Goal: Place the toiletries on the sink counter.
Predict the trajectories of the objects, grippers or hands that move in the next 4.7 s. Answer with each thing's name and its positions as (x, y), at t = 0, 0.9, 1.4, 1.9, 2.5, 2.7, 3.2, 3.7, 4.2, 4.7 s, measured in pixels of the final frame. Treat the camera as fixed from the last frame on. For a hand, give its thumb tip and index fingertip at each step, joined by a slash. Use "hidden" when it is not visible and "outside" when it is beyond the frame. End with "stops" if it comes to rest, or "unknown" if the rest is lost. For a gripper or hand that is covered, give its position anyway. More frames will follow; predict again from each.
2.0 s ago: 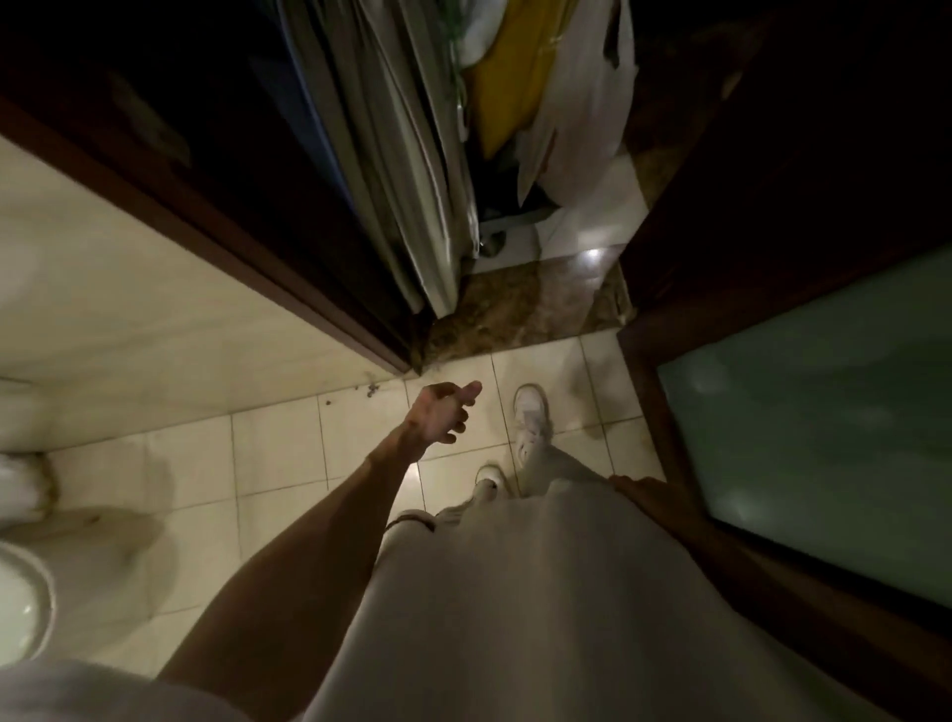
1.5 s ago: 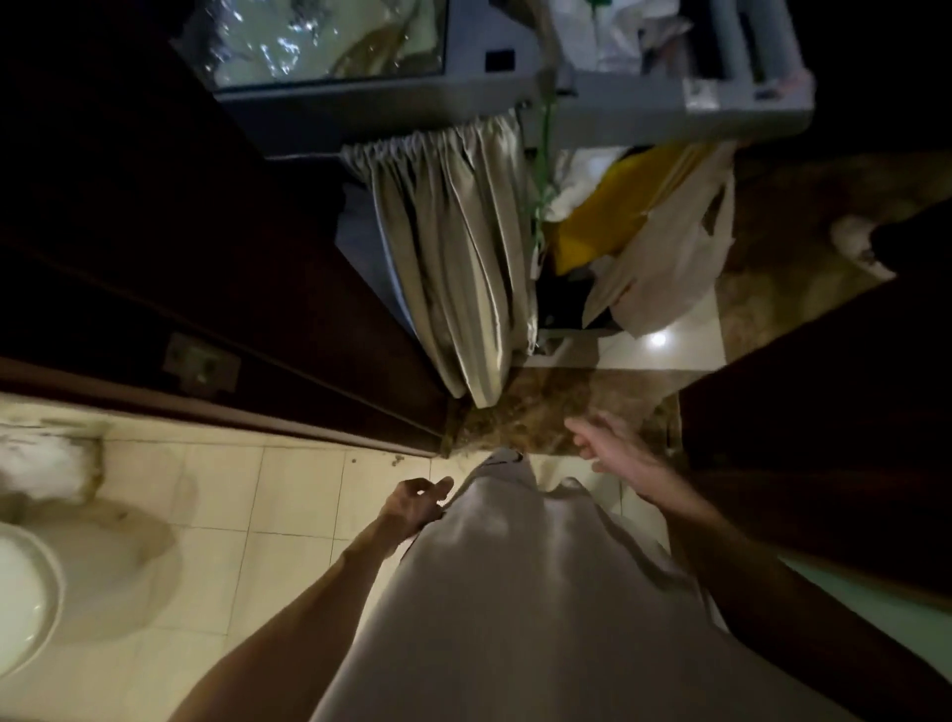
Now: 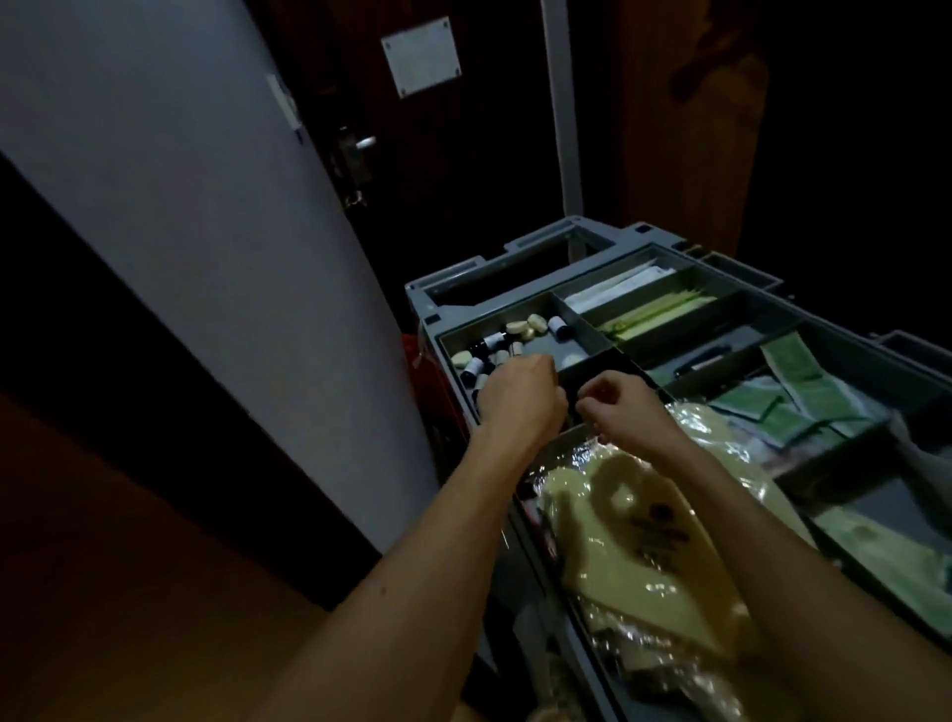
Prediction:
small dark toiletry bottle with white label: (495, 341) (495, 341) (501, 330) (510, 332) (474, 321) (475, 322) (498, 326) (575, 382) outside outside
small dark toiletry bottle with white label: hidden hidden (536, 336) (554, 312) (536, 304) (535, 317) (604, 290) (737, 436) outside outside
small round wrapped soap: hidden hidden hidden (523, 337) (493, 329) (494, 329) (521, 329) (617, 396) outside outside
small round wrapped soap: hidden hidden hidden hidden (532, 319) (531, 326) (571, 314) (692, 397) outside outside
left hand: (552, 378)/(547, 379) (510, 353)/(495, 363) (507, 332)/(500, 345) (536, 344)/(520, 332) (509, 327)/(490, 326) (507, 329)/(492, 328) (530, 329)/(518, 326) (627, 391)/(623, 386) outside outside
right hand: (579, 402)/(576, 395) (514, 341)/(527, 328) (531, 338)/(544, 335) (553, 306)/(548, 315) (533, 322)/(533, 313) (533, 334)/(538, 322) (584, 312)/(588, 300) (694, 397)/(674, 395) outside outside

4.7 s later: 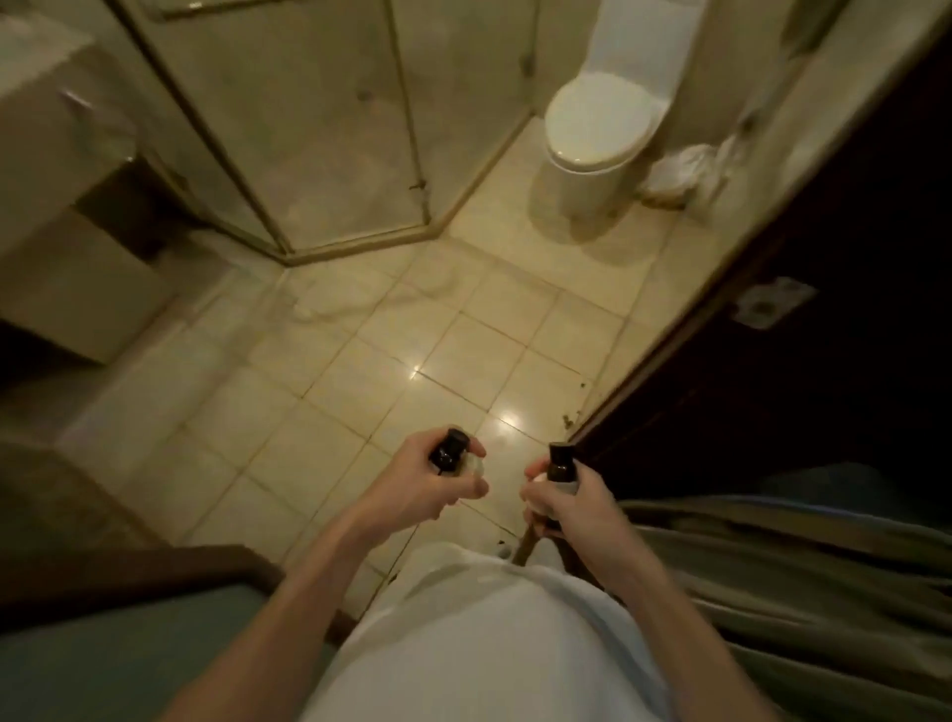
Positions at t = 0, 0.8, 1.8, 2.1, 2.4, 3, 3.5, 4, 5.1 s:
small dark toiletry bottle with white label: (448, 453) (192, 318) outside outside outside outside outside outside outside
small dark toiletry bottle with white label: (561, 470) (293, 289) outside outside outside outside outside outside outside
small round wrapped soap: (472, 466) (217, 316) outside outside outside outside outside outside outside
left hand: (488, 488)/(485, 459) (234, 315)/(220, 303) outside outside outside outside outside outside outside
right hand: (523, 491)/(524, 477) (290, 312)/(285, 309) outside outside outside outside outside outside outside

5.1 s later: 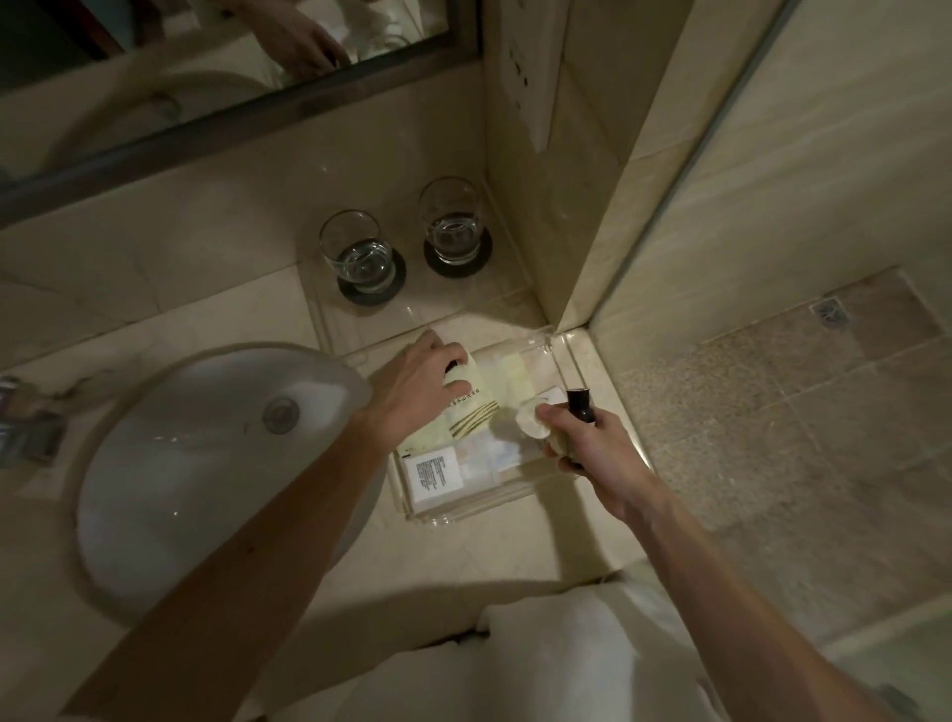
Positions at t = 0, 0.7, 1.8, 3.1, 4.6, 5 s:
small dark toiletry bottle with white label: (451, 368) (498, 340) (498, 368) stops
small dark toiletry bottle with white label: (579, 420) (605, 438) (592, 413) (583, 443) (517, 397) (514, 391)
small round wrapped soap: (534, 418) (559, 434) (549, 404) (546, 417) (555, 354) (551, 347)
left hand: (469, 383)/(464, 357) (500, 361)/(533, 316) (513, 455)/(488, 408) (567, 437)/(545, 436) (505, 392)/(492, 376) (504, 390)/(491, 374)
right hand: (538, 407)/(537, 422) (557, 415)/(553, 426) (546, 388)/(540, 395) (548, 387)/(533, 409) (563, 342)/(571, 344) (556, 329)/(560, 334)

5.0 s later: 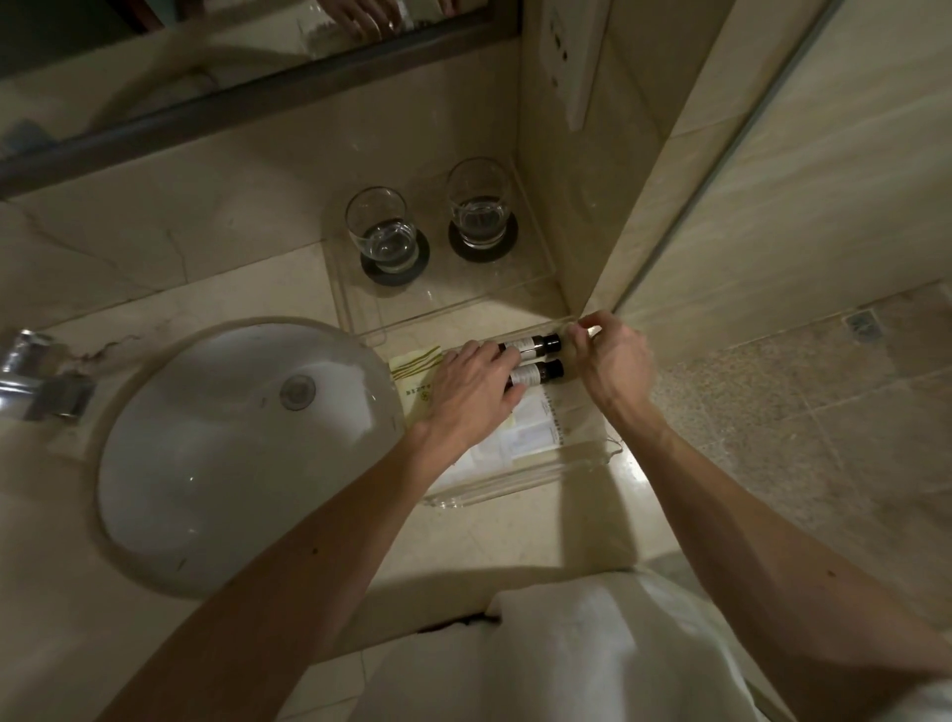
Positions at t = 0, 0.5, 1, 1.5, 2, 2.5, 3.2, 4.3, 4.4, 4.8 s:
small dark toiletry bottle with white label: (534, 374) (529, 378) (526, 380) (500, 393) stops
small round wrapped soap: (574, 332) (556, 343) stops
small round wrapped soap: (583, 358) (582, 357) (571, 367) (546, 381) stops
clear acrylic tray of amenity packets: (500, 415) (500, 415) (500, 415) (500, 415) (494, 406) (474, 383) (481, 382) (457, 348) stops
left hand: (521, 377)/(509, 361) (520, 380)/(507, 365) (518, 376)/(505, 360) (449, 398)/(435, 378) (404, 410)/(418, 428) (379, 382)/(392, 410) (396, 350)/(394, 400) (373, 337)/(375, 372) (375, 343)/(377, 370) (502, 426)/(478, 354)
right hand: (579, 319)/(581, 324) (584, 355)/(601, 327) (576, 363)/(594, 367) (582, 372)/(608, 367) (566, 383)/(579, 376) (543, 364)/(568, 345) (556, 355)/(572, 343) (534, 306)/(552, 311) stops

